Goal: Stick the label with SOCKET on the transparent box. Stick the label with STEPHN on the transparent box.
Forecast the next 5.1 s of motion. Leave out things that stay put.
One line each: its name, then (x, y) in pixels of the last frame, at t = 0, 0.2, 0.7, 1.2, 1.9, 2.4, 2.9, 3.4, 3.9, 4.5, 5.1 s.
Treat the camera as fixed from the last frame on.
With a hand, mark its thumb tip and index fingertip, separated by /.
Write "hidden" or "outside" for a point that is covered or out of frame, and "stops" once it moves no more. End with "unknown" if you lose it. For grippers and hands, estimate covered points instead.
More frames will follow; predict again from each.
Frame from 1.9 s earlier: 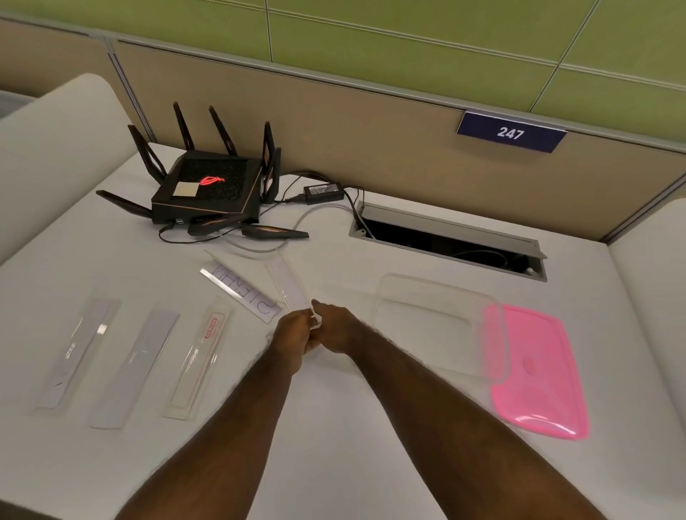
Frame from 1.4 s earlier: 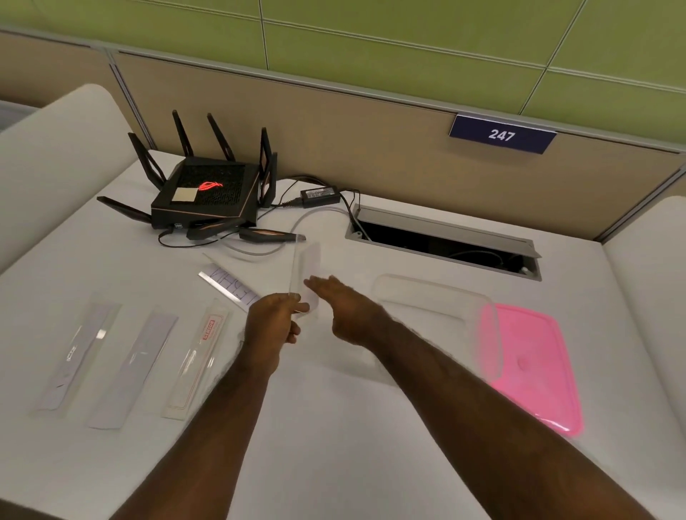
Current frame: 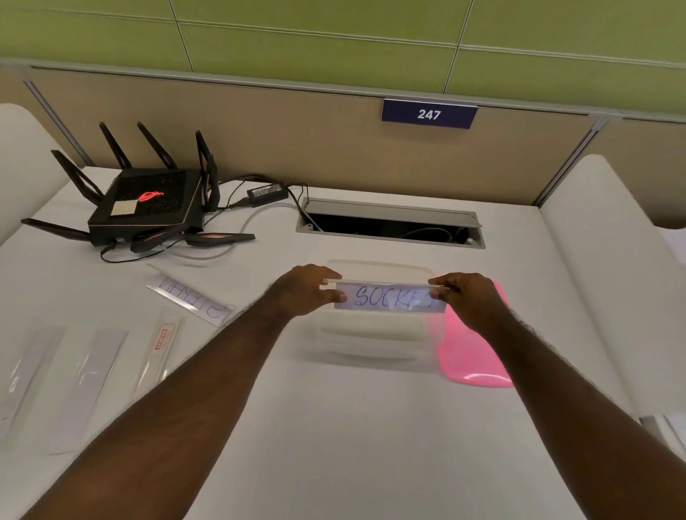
SOCKET label in clear holder: (386, 297) (389, 310) (385, 326) (378, 331) stops
STEPHN label in clear holder: (191, 297) (191, 297) (191, 297) (191, 297) (184, 292) (185, 289) (222, 288) (292, 292) (363, 274) (381, 300) (379, 306)
left hand: (344, 296)/(337, 276) (346, 308)/(339, 289) (334, 313)/(330, 301) (346, 286)/(348, 279) (196, 291)/(193, 306) (208, 304)/(207, 306) (208, 311)/(214, 306) (246, 290)/(261, 294) (323, 277)/(322, 262) (346, 298)/(336, 283) (343, 290)/(342, 287)
right hand: (434, 290)/(432, 283) (429, 304)/(431, 296) (421, 325)/(433, 309) (392, 294)/(398, 285) (232, 320)/(229, 292) (241, 329)/(212, 305) (270, 312)/(228, 282) (339, 285)/(321, 249) (402, 285)/(407, 264) (415, 301)/(423, 287) (407, 297)/(415, 290)

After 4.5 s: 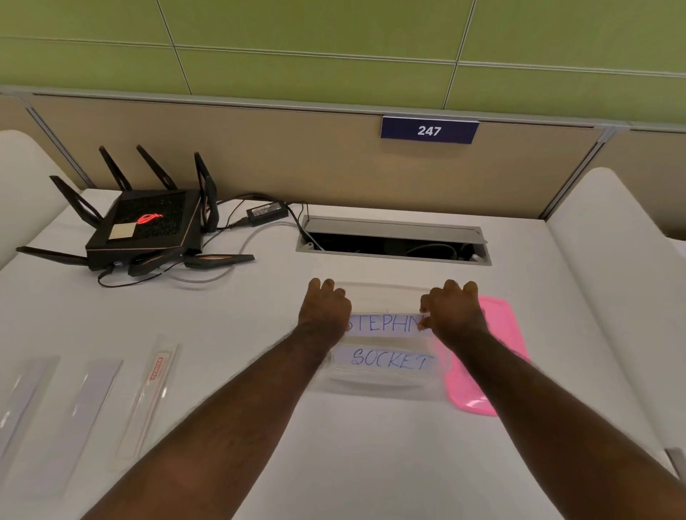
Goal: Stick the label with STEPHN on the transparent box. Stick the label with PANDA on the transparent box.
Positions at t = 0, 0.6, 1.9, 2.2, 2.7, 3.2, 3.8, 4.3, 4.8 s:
STEPHN label in clear holder: (384, 324) (381, 330) (366, 333) stops
PANDA label in clear holder: (148, 401) (148, 401) (148, 401) (159, 377) (263, 338) (371, 317) (382, 357) stops
left hand: (348, 323)/(337, 307) (344, 314)/(343, 310) (134, 463)/(120, 442) (127, 415)/(148, 403) (216, 349)/(220, 327) (323, 310)/(323, 294) (337, 354)/(325, 347) (338, 320)/(342, 304) (216, 368)/(186, 335)
right hand: (420, 325)/(427, 310) (411, 321)/(419, 313) (171, 432)/(144, 388) (206, 376)/(168, 343) (309, 324)/(297, 292) (412, 322)/(414, 301) (422, 354)/(430, 335) (393, 322)/(400, 306) (265, 325)/(257, 287)

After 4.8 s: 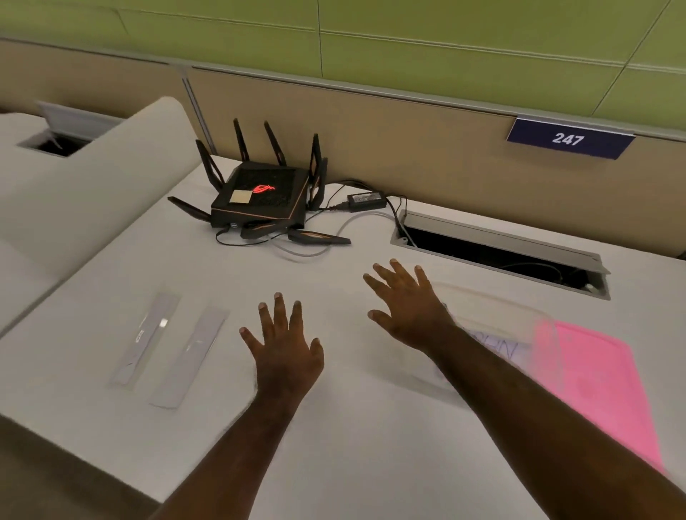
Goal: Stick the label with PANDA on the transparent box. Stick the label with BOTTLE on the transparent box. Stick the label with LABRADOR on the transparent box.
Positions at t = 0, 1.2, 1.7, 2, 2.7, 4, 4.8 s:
BOTTLE label in clear holder: (190, 357) (231, 330) (340, 307) (427, 305) (476, 336) (464, 338) (464, 338)
LABRADOR label in clear holder: (145, 339) (145, 339) (145, 339) (145, 339) (145, 339) (145, 339) (153, 328)
left hand: (318, 338)/(295, 301) (191, 361)/(206, 345) (307, 321)/(303, 289) (386, 302)/(386, 277) (446, 323)/(435, 308) (233, 344)/(199, 316) (120, 378)/(126, 360)
right hand: (370, 309)/(367, 271) (264, 345)/(242, 305) (377, 309)/(368, 273) (468, 311)/(464, 286) (511, 345)/(521, 330) (288, 319)/(286, 284) (176, 370)/(148, 342)

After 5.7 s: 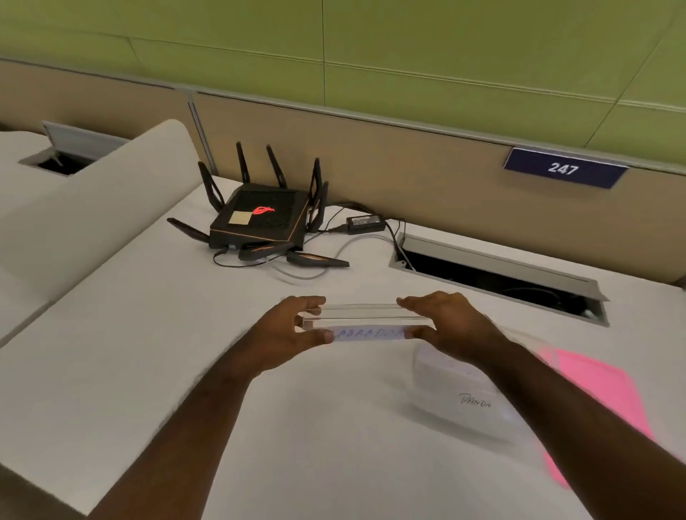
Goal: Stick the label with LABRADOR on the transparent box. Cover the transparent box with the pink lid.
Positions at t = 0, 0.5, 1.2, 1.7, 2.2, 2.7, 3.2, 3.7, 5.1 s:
LABRADOR label in clear holder: (364, 323) (489, 343) (494, 369) (509, 373) (509, 373) (509, 373) hidden hidden hidden
pink plastic lid: (598, 402) (598, 402) (598, 402) (598, 402) (631, 433) outside (501, 371) (489, 367) (485, 366)
left hand: (330, 329)/(324, 299) (448, 329)/(440, 311) (445, 351)/(434, 332) (595, 447)/(591, 420) (566, 490)/(567, 489) (613, 413)/(607, 411) (421, 365)/(422, 366) (413, 353)/(409, 330) (433, 323)/(420, 304)
right hand: (405, 329)/(399, 296) (529, 355)/(523, 335) (520, 364)/(524, 352) (657, 465)/(681, 458) outside/(677, 507) outside (543, 377)/(563, 369) (534, 370)/(558, 362) (534, 343)/(550, 354)

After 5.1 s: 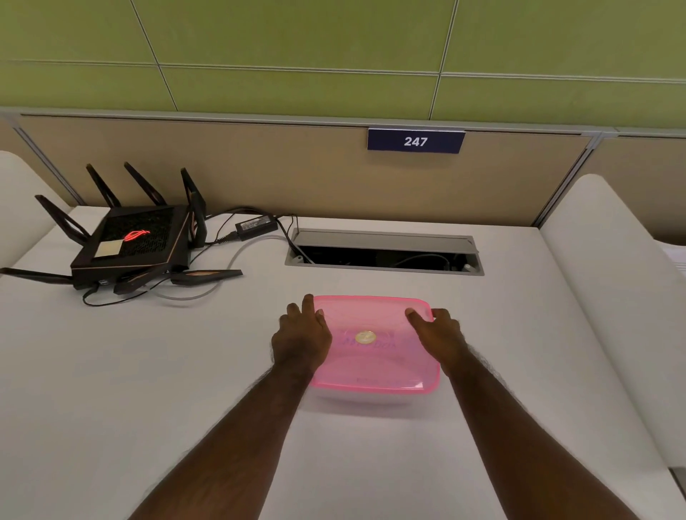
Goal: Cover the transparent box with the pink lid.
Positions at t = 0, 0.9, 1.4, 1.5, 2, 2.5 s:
pink plastic lid: (370, 342) (370, 343) (370, 343) (370, 344) (369, 337) (361, 390)
transparent plastic box: (370, 362) (370, 362) (370, 362) (370, 362) (368, 370) (354, 446)
left hand: (318, 313)/(306, 297) (341, 322)/(336, 296) (339, 320)/(330, 293) (323, 324)/(304, 302) (310, 354)/(307, 365) (289, 418)/(284, 434)
right hand: (410, 308)/(431, 314) (413, 298)/(422, 317) (421, 354)/(429, 357) (423, 375)/(430, 374) (426, 370)/(428, 375) (434, 438)/(435, 440)

